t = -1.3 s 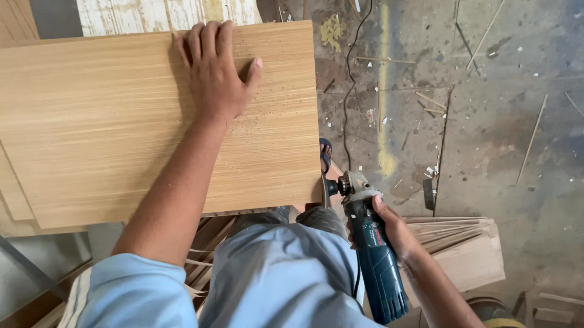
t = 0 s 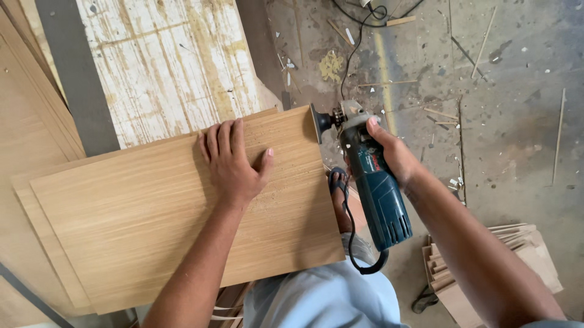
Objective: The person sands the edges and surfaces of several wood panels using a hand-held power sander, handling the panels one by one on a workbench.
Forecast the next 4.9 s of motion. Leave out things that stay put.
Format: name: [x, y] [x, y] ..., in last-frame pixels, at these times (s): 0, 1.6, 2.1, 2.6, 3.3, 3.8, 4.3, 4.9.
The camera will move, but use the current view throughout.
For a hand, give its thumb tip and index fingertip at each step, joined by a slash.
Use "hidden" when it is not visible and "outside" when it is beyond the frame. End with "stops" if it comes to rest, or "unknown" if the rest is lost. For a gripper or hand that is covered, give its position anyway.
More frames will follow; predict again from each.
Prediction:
blue hand-held power sander: [370, 175] [412, 304] [391, 258] [377, 190] [400, 202] [460, 287] stops
light oak wood panel: [187, 208] [187, 208] [187, 208] [187, 208] [187, 208] [160, 219] [122, 218] [155, 209]
light oak wood panel: [53, 251] [53, 251] [53, 251] [53, 251] [53, 251] [53, 251] [53, 251] [284, 209]
right hand: [370, 120]/[348, 152] [406, 255]/[383, 279] [393, 210]/[365, 231] [381, 141]/[354, 167] [406, 161]/[380, 177] [481, 254]/[441, 266] [476, 250]/[430, 263] [483, 268]/[440, 270]

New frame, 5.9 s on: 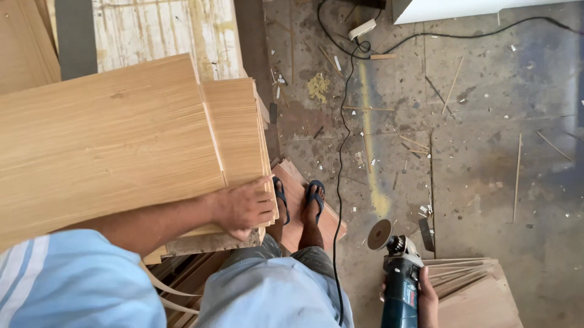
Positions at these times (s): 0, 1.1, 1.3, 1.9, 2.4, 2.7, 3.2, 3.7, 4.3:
blue hand-held power sander: [401, 293] [374, 280] [350, 291] [341, 283] [335, 233] [331, 193] [325, 151] [325, 171] [341, 174]
light oak wood panel: [237, 137] [267, 166] stops
left hand: [251, 245]/[263, 220] [276, 120]/[266, 106] [258, 107]/[244, 94] [242, 100]/[240, 100] [246, 102]/[244, 99] [242, 106]/[245, 99] [240, 107]/[245, 95] [239, 110]/[245, 97] [247, 101]/[245, 100]
right hand: [427, 271]/[388, 273] [375, 239]/[351, 260] [349, 247]/[327, 273] [342, 237]/[320, 261] [337, 188]/[314, 214] [332, 147]/[312, 172] [328, 105]/[309, 130] [324, 122]/[306, 151] [345, 135]/[323, 154]

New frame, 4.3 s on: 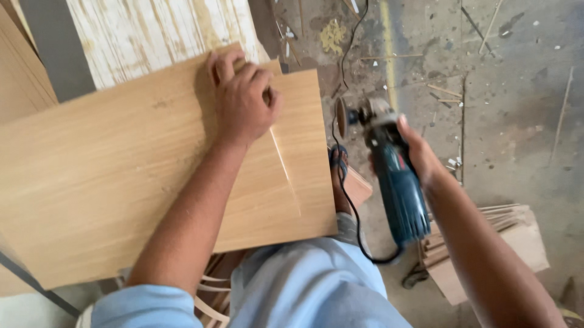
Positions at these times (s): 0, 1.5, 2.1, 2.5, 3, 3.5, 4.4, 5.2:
blue hand-held power sander: [394, 170] [381, 232] [369, 144] [369, 127] [437, 255] [439, 264] [442, 275] [422, 270]
light oak wood panel: [303, 155] [303, 155] [303, 155] [303, 155] [289, 137] [230, 138] [261, 165] [261, 165]
light oak wood panel: [272, 67] [272, 67] [272, 67] [272, 67] [272, 67] [272, 67] [264, 120] [294, 122]
left hand: [273, 89]/[270, 87] [276, 98]/[267, 89] [285, 103]/[268, 82] [275, 105]/[266, 81] [335, 232]/[333, 218] [275, 224]/[272, 204] [308, 212]/[316, 190] [338, 175]/[324, 165]
right hand: [400, 125]/[368, 144] [383, 184]/[356, 207] [371, 90]/[349, 116] [372, 79]/[352, 106] [454, 215]/[422, 230] [461, 227]/[418, 234] [466, 238]/[420, 242] [431, 224]/[401, 245]

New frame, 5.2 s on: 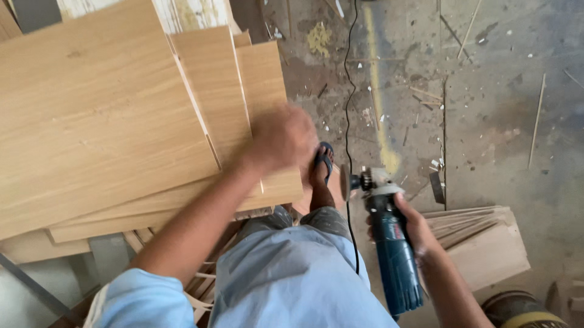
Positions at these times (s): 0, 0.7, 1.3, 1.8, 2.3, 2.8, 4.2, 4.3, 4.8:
blue hand-held power sander: [391, 241] [357, 248] [351, 212] [341, 148] [333, 101] [358, 151] [348, 189] [348, 180] [335, 116]
light oak wood panel: [267, 91] [268, 109] stops
left hand: [311, 146]/[297, 137] [249, 51]/[242, 51] [247, 47]/[236, 18] [247, 38]/[232, 21] [255, 51]/[235, 28] [253, 46]/[243, 30] [246, 46]/[237, 23] [246, 38]/[236, 18] [244, 38]/[238, 27]
right hand: [400, 195]/[373, 218] [356, 203]/[339, 220] [349, 162]/[329, 186] [341, 97]/[319, 130] [336, 45]/[315, 79] [360, 102]/[334, 127] [346, 141]/[324, 170] [347, 130]/[323, 159] [337, 65]/[312, 98]

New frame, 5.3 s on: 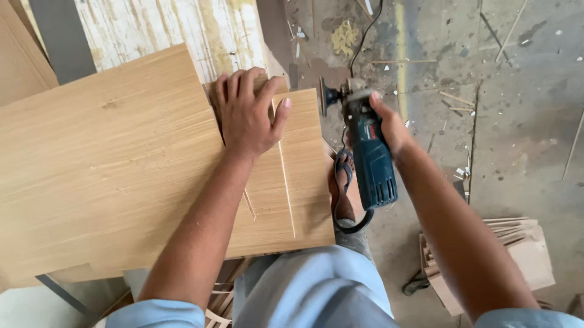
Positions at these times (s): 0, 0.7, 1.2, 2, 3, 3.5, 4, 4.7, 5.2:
blue hand-held power sander: [369, 146] [445, 292] [436, 288] [391, 281] [367, 294] [358, 263] [360, 252] [350, 196] [356, 220]
light oak wood panel: [305, 169] [305, 169] [296, 161] [208, 115] stops
left hand: [286, 104]/[281, 84] [327, 216]/[326, 207] [317, 230]/[317, 219] [289, 105]/[263, 88] [260, 119]/[261, 108] [255, 122]/[257, 94] [256, 118]/[257, 95] [257, 120]/[262, 93] [258, 121]/[263, 96]
right hand: [371, 98]/[351, 123] [474, 259]/[429, 265] [465, 261]/[418, 262] [399, 241]/[369, 258] [370, 248]/[347, 274] [360, 216]/[341, 236] [360, 209]/[339, 231] [347, 147]/[328, 176] [353, 174]/[336, 198]

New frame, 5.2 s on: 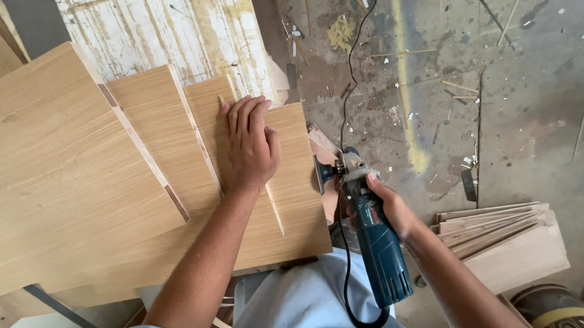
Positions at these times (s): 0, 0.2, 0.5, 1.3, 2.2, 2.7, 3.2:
blue hand-held power sander: [375, 228] [367, 191] [363, 166] [363, 173] [383, 296] [367, 215] [387, 177]
left hand: [266, 132]/[271, 107] [267, 132]/[273, 107] [268, 133]/[274, 108] [268, 133]/[278, 112] [280, 124]/[275, 110] [270, 123]/[277, 109] [280, 120]/[275, 110]
right hand: [369, 179]/[352, 205] [363, 139]/[344, 169] [358, 111]/[341, 143] [361, 119]/[343, 148] [374, 247]/[363, 258] [359, 165]/[347, 185] [392, 130]/[369, 151]

